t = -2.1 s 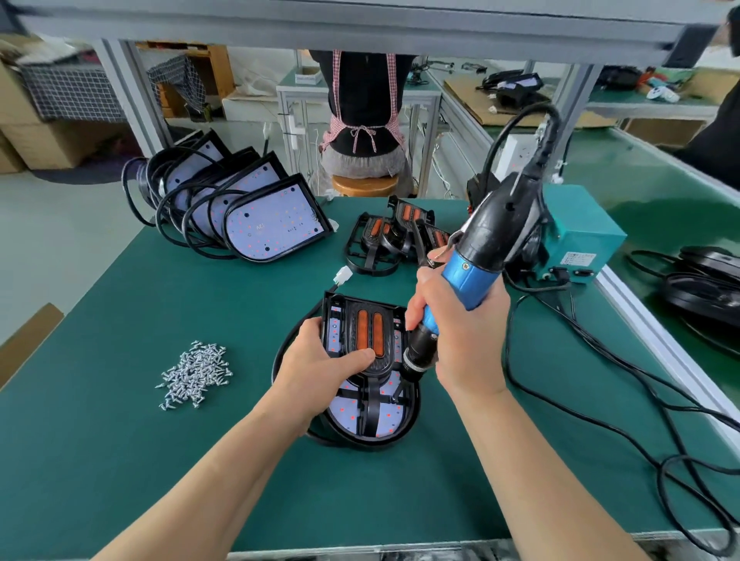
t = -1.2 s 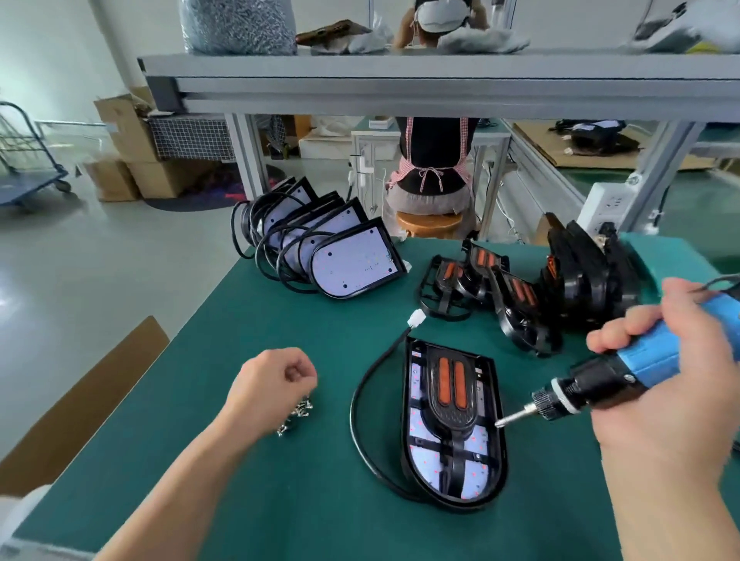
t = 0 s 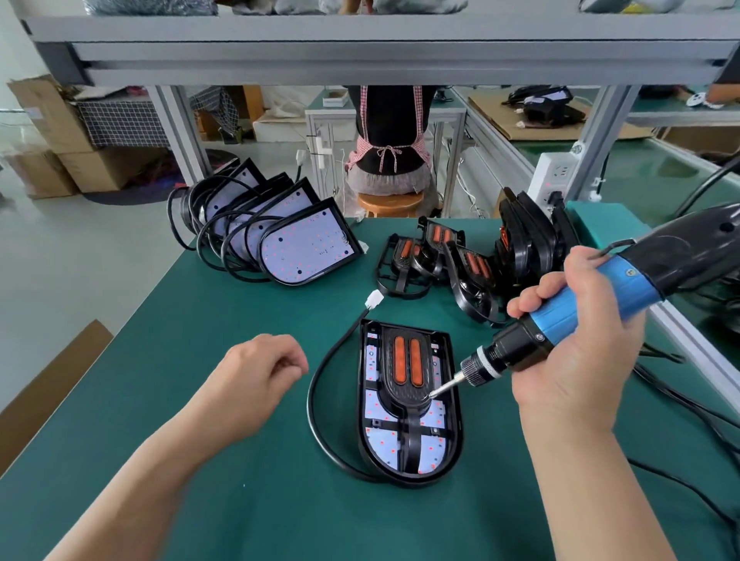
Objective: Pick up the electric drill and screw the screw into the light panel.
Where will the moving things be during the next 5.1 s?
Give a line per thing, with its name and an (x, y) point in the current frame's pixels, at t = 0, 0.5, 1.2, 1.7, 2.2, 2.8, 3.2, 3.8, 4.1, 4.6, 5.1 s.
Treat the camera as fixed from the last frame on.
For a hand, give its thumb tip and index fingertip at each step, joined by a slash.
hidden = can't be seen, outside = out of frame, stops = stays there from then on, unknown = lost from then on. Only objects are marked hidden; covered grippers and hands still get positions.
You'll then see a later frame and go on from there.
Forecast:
blue and black electric screwdriver: (590, 301) (571, 281) (561, 288) (535, 287) (464, 298) (458, 300) (452, 303) (549, 292) (542, 331) stops
small silver screw: hidden (393, 386) (395, 396) (390, 401) (381, 418) (379, 421) (380, 428) hidden hidden hidden hidden
left hand: (292, 364)/(299, 373) (390, 398)/(403, 370) (390, 401)/(405, 361) (359, 345)/(349, 329) (395, 358)/(371, 378) (390, 360)/(357, 374) (394, 359)/(361, 374) (394, 349)/(367, 379) (288, 343)/(290, 353) (269, 377)/(261, 380) (396, 384)/(404, 380)
right hand: (563, 259)/(575, 264) (543, 231)/(553, 243) (530, 245)/(538, 266) (501, 256)/(518, 262) (423, 275)/(447, 278) (412, 286)/(433, 288) (407, 291)/(417, 276) (517, 257)/(523, 260) (533, 292)/(529, 305) (529, 296)/(521, 307) (539, 293)/(527, 305)

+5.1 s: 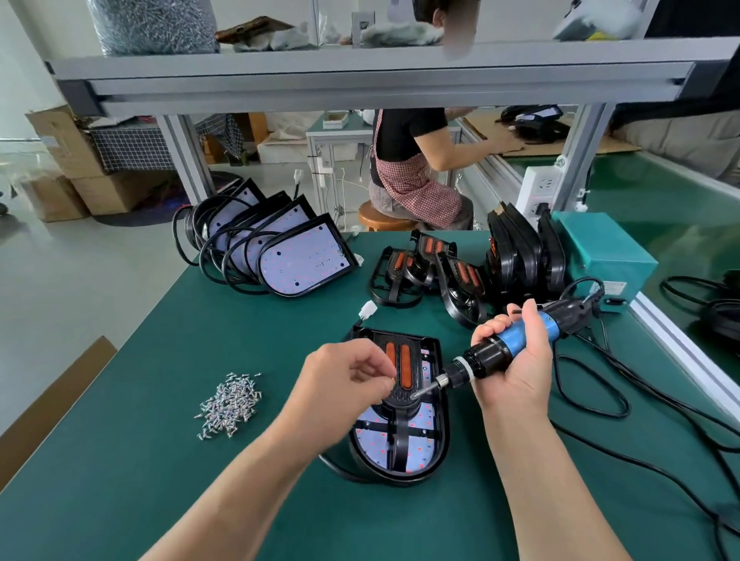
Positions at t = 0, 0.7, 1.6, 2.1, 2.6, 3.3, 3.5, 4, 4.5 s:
blue and black electric screwdriver: (526, 333) (537, 338) (539, 340) (536, 346) (537, 342) (492, 244) (449, 236) (434, 238) (424, 241)
small silver screw: hidden (418, 383) (420, 385) (422, 385) (419, 384) (384, 338) (369, 335) stops
left hand: (385, 385)/(392, 380) (410, 389)/(418, 386) (411, 391)/(420, 386) (406, 387)/(420, 376) (403, 393)/(423, 370) (401, 367)/(383, 358) stops
right hand: (521, 296)/(511, 309) (534, 299)/(526, 312) (533, 300)/(526, 316) (526, 306)/(521, 322) (524, 304)/(524, 319) (464, 214)/(479, 224) (417, 209)/(433, 218) (400, 211)/(418, 218) (389, 217)/(407, 222)

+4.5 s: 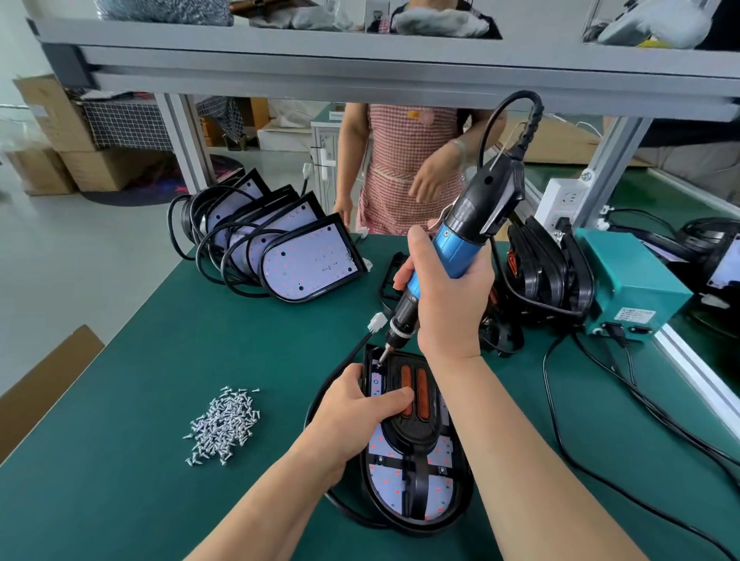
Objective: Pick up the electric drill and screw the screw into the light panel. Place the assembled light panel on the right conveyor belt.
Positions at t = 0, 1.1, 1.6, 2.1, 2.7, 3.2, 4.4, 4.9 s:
blue and black electric screwdriver: (449, 257) (552, 241) (606, 382) (570, 379) stops
light panel with black and orange cover: (415, 437) (414, 439) (418, 440) (414, 444) (402, 435) (553, 378) hidden hidden
left hand: (412, 396)/(395, 380) (406, 395)/(390, 380) (398, 378)/(368, 376) (391, 392)/(358, 401) (386, 378)/(365, 386) (386, 361)/(427, 387) (424, 387)/(430, 393) (412, 389)/(433, 395)
right hand: (416, 230)/(435, 237) (527, 196)/(547, 204) (575, 362)/(601, 376) (500, 409)/(516, 386) (394, 430)/(403, 393) (512, 377)/(541, 339) unknown

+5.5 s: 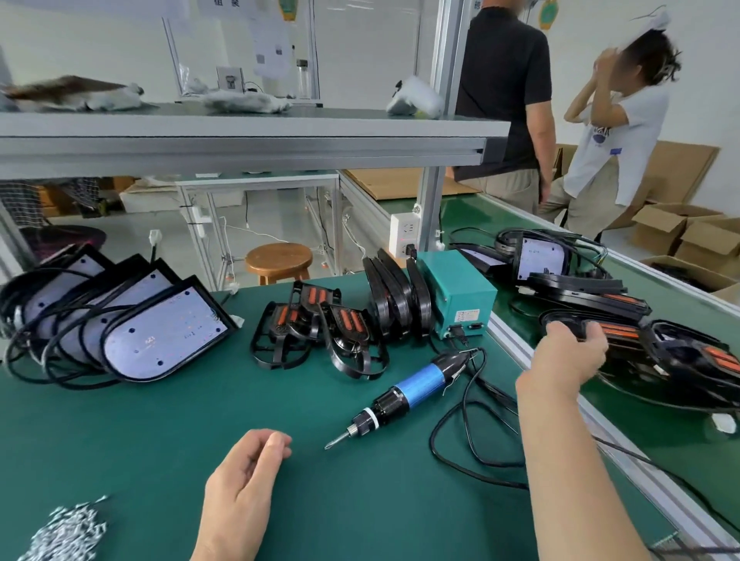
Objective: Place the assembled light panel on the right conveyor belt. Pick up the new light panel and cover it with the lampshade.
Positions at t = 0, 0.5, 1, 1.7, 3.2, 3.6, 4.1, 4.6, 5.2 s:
white LED light panel with black rim and cable: (165, 333) (165, 333) (165, 333) (167, 334) (222, 484) (239, 488) (268, 482) (269, 489) (279, 517)
black lampshade with orange strips: (354, 339) (350, 332) (288, 351) (288, 343) (241, 450) (239, 462) (260, 463) (264, 467) (283, 489)
left hand: (277, 439)/(294, 445) (276, 430)/(289, 447) (180, 385)/(172, 378) (93, 356)/(63, 341) outside/(265, 551) (200, 442)/(172, 435) (222, 439)/(214, 435) (225, 441)/(227, 434) (199, 433)/(217, 464)
right hand: (552, 332)/(588, 325) (341, 368)/(346, 360) (270, 427)/(276, 423) (265, 403)/(275, 408) outside/(252, 546) (206, 552)/(232, 548) (219, 373)/(230, 396) (260, 364)/(252, 361) (300, 423)/(279, 419)

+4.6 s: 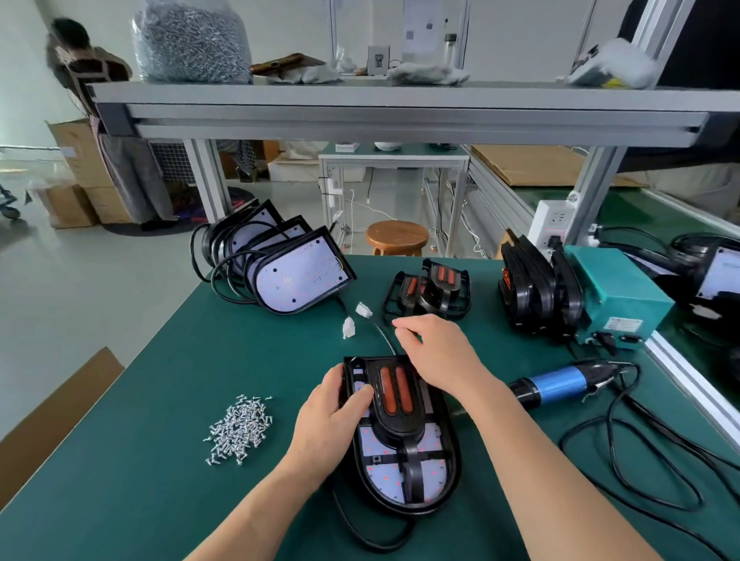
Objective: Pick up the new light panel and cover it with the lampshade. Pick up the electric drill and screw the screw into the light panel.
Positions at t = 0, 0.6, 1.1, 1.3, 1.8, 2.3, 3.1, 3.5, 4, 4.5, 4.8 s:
blue and black electric screwdriver: (557, 384) (557, 384) (557, 384) (557, 384) (557, 384) (563, 386) (632, 390) (602, 383) (609, 342) (604, 331) (601, 332)
white LED light panel with black rim and cable: (402, 437) (405, 468) (404, 467) (402, 464) (417, 456) stops
black lampshade with orange strips: (400, 416) (410, 447) (408, 447) (403, 442) (417, 437) stops
left hand: (371, 384)/(373, 378) (351, 371)/(358, 401) (339, 444)/(342, 430) (342, 437)/(351, 443) (266, 392)/(267, 379) (317, 388)/(318, 392) (323, 390)/(331, 389) (318, 381)/(325, 385) (389, 385)/(396, 378) (434, 389)/(422, 382) (423, 391)/(421, 382)
right hand: (402, 326)/(392, 322) (432, 389)/(412, 380) (397, 428)/(399, 380) (385, 411)/(378, 367) (500, 371)/(510, 364) (539, 359)/(525, 380) (605, 363)/(608, 371) (591, 347)/(577, 346) (597, 296)/(600, 299) (582, 277)/(590, 291) (579, 279)/(586, 295)

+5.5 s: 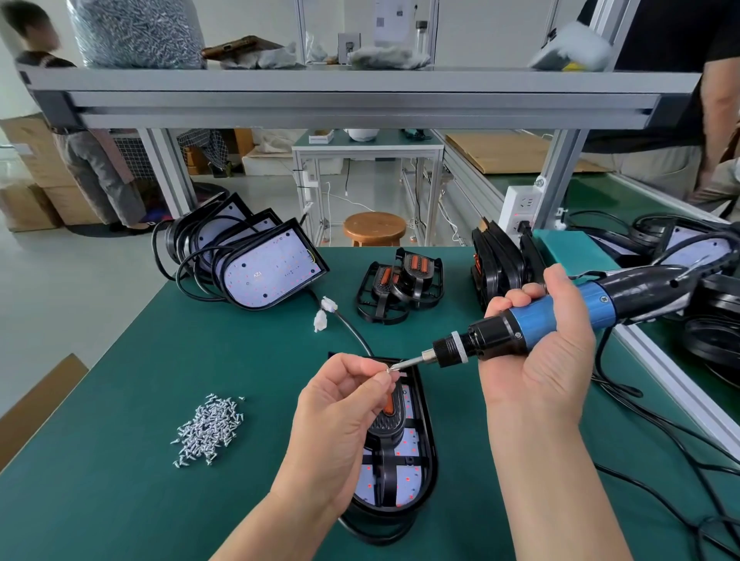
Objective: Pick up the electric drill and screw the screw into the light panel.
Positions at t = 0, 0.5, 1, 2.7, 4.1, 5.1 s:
blue and black electric screwdriver: (562, 313) (557, 318) (564, 322) (556, 313) (486, 271) (468, 271)
small silver screw: (391, 369) (390, 371) (392, 372) (396, 384) (411, 371) (412, 373)
left hand: (392, 380)/(388, 372) (392, 380)/(390, 377) (390, 379)/(390, 376) (389, 390)/(402, 348) (381, 391)/(352, 374) (382, 391)/(361, 365)
right hand: (543, 259)/(542, 284) (541, 263)/(536, 285) (548, 266)/(543, 291) (570, 283)/(562, 284) (461, 244)/(468, 252) (439, 253)/(451, 263)

